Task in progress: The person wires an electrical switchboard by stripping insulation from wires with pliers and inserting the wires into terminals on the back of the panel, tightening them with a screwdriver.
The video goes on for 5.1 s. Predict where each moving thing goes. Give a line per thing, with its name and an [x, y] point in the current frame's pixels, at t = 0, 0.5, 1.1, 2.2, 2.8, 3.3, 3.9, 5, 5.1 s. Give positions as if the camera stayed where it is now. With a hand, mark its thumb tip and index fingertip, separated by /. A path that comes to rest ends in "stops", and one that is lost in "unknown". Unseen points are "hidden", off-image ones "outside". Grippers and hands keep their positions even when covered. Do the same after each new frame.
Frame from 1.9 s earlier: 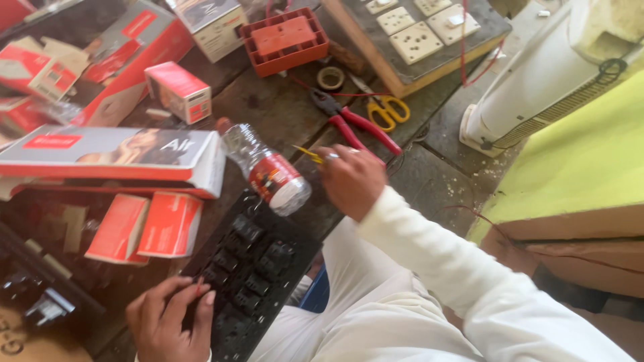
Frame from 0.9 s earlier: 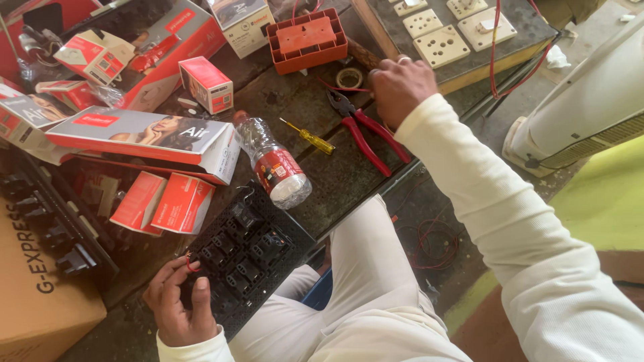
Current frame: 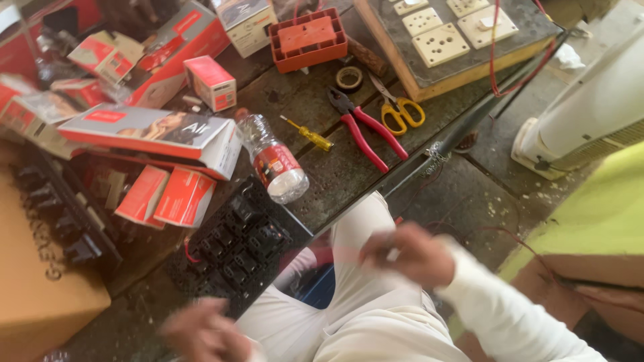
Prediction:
red-handled pliers: [359, 123] [359, 123] [359, 123] [361, 112] [353, 140] [558, 189] [421, 219] [379, 224] [378, 224]
short red wire: [342, 253] [336, 277] [354, 262] [346, 283] [352, 291] [360, 297] [346, 262] [360, 185] [360, 183]
left hand: [232, 301]/[220, 285] [305, 291]/[309, 282] [348, 285]/[348, 283] [331, 293]/[334, 292] [335, 297]/[338, 296] [345, 301]/[344, 301] [333, 279]/[335, 279] [346, 216]/[342, 213] [346, 215]/[342, 212]
right hand: [372, 263]/[363, 257] [381, 267]/[378, 265] [369, 245]/[363, 234] [344, 133]/[364, 113] [387, 162]/[378, 162] [536, 222]/[536, 201] [437, 246]/[414, 215] [398, 257]/[377, 226] [395, 254]/[376, 227]

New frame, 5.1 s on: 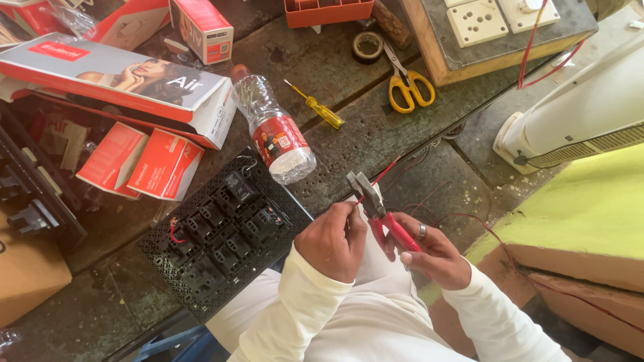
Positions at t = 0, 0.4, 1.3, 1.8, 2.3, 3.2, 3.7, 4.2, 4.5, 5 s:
red-handled pliers: [380, 217] [384, 215] [385, 201] [378, 182] [373, 176] stops
short red wire: [380, 178] [380, 174] [386, 157] [380, 136] [376, 133] [378, 132] [377, 129] [372, 134] [378, 136] [376, 132]
left hand: [359, 214]/[354, 209] [359, 209]/[354, 206] [358, 195]/[354, 186] [354, 174]/[350, 167] [352, 166]/[348, 162] [354, 161]/[350, 157] [352, 157]/[346, 153] [353, 162]/[346, 159] [355, 162]/[349, 157] [352, 167]/[348, 169]
right hand: [405, 258]/[381, 222] [400, 256]/[385, 233] [397, 240]/[399, 224] [388, 217]/[389, 202] [387, 199]/[386, 200] [388, 196]/[384, 201] [382, 191]/[388, 200] [387, 191]/[371, 197] [387, 197]/[377, 203] [380, 201]/[385, 197]

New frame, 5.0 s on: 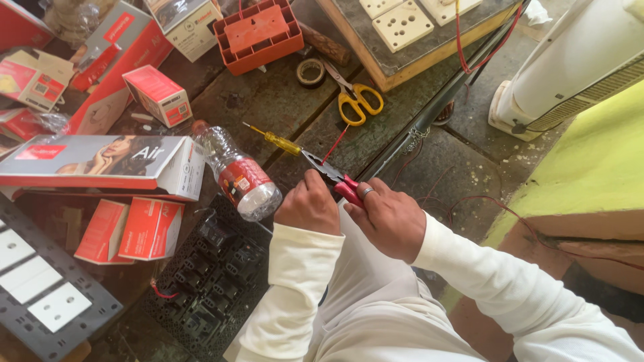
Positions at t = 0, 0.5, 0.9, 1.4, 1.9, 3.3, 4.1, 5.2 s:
red-handled pliers: [342, 183] [350, 185] [344, 187] [346, 187] [346, 186] [347, 190] [344, 178] [398, 96]
short red wire: [335, 144] [339, 141] [347, 148] [345, 142] [340, 143] [344, 145] [308, 137] [402, 44]
left hand: [320, 181]/[316, 184] [321, 178]/[315, 172] [318, 178]/[315, 170] [318, 175]/[315, 172] [319, 176]/[313, 171] [317, 181]/[314, 179] [317, 183]/[314, 179] [353, 218]/[346, 239]
right hand: [352, 208]/[360, 202] [363, 210]/[363, 208] [359, 209]/[355, 199] [358, 206]/[351, 195] [360, 207]/[348, 190] [356, 211]/[351, 203] [352, 194]/[354, 185] [400, 113]/[400, 123]

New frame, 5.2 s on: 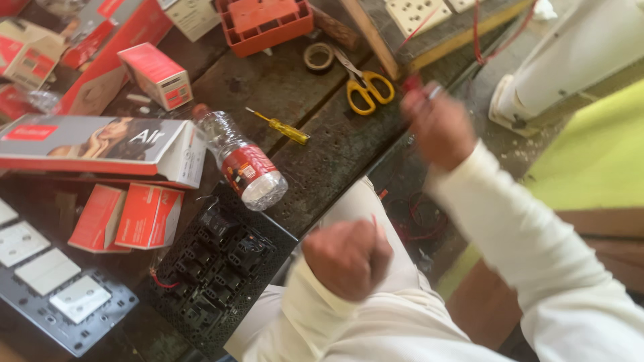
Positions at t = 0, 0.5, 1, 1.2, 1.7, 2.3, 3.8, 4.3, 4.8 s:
red-handled pliers: [411, 84] [400, 134] [407, 160] [398, 182] [385, 191] [328, 246] [344, 274] [349, 281] [347, 290]
short red wire: [418, 28] [390, 67] [393, 90] [366, 127] [249, 161] [292, 252] hidden hidden hidden
short red wire: [374, 222] [334, 186] [322, 141] [317, 124] stops
left hand: [363, 213]/[355, 234] [335, 197]/[336, 199] [325, 84]/[310, 92] [355, 122]/[354, 138] [240, 160]/[244, 166] [296, 259]/[287, 263] [318, 315]/[306, 303] [326, 335]/[312, 325] [320, 341]/[314, 332]
right hand: [412, 103]/[410, 114] [414, 146]/[399, 152] [423, 173]/[403, 176] [412, 194]/[401, 196] [405, 201]/[382, 198] [345, 265]/[322, 258] [341, 266]/[355, 263] [340, 269]/[350, 265] [337, 293]/[345, 279]

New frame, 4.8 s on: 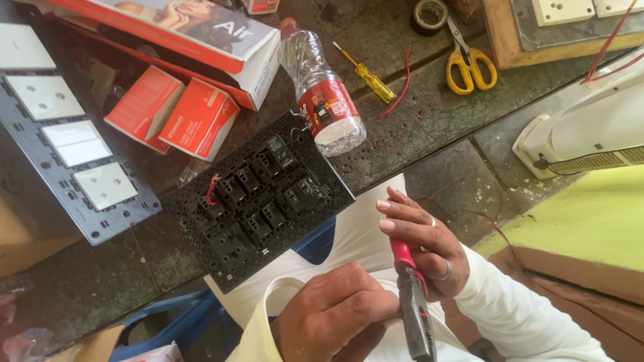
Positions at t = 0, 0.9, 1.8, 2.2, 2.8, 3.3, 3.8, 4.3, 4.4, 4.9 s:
red-handled pliers: [406, 271] [387, 254] [382, 245] [387, 254] [381, 258] [379, 260] stops
left hand: [386, 316]/[400, 306] [365, 267]/[363, 257] [385, 257]/[377, 264] [372, 266]/[369, 270] [369, 267]/[366, 268] [363, 271]/[361, 269] [363, 272]/[360, 268] [362, 271]/[356, 275] [362, 271]/[356, 275] [359, 270]/[355, 267]
right hand: [391, 271]/[408, 259] [391, 257]/[399, 248] [386, 254]/[389, 251] [385, 269]/[384, 262] [383, 270]/[373, 243] [378, 272]/[367, 244] stops

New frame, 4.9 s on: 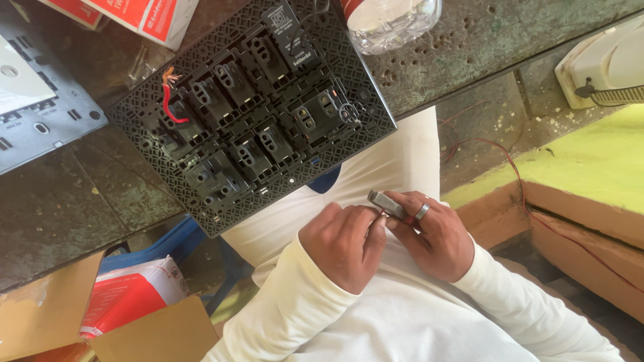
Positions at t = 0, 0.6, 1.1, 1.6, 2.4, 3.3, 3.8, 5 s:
red-handled pliers: [393, 208] [402, 207] [424, 207] [425, 213] [459, 191] [436, 230] [447, 223] [438, 230]
short red wire: [382, 214] [378, 212] [378, 220] [377, 227] [378, 295] [390, 251] stops
left hand: [378, 223]/[373, 219] [372, 226]/[365, 231] [367, 233]/[364, 231] [366, 240]/[365, 230] [395, 281]/[361, 286] [382, 262]/[374, 259] stops
right hand: [391, 222]/[383, 192] [398, 223]/[389, 189] [439, 213]/[415, 182] [450, 228]/[414, 196] [459, 192]/[461, 180] [438, 228]/[439, 211] [451, 223]/[430, 189] [454, 230]/[438, 208]

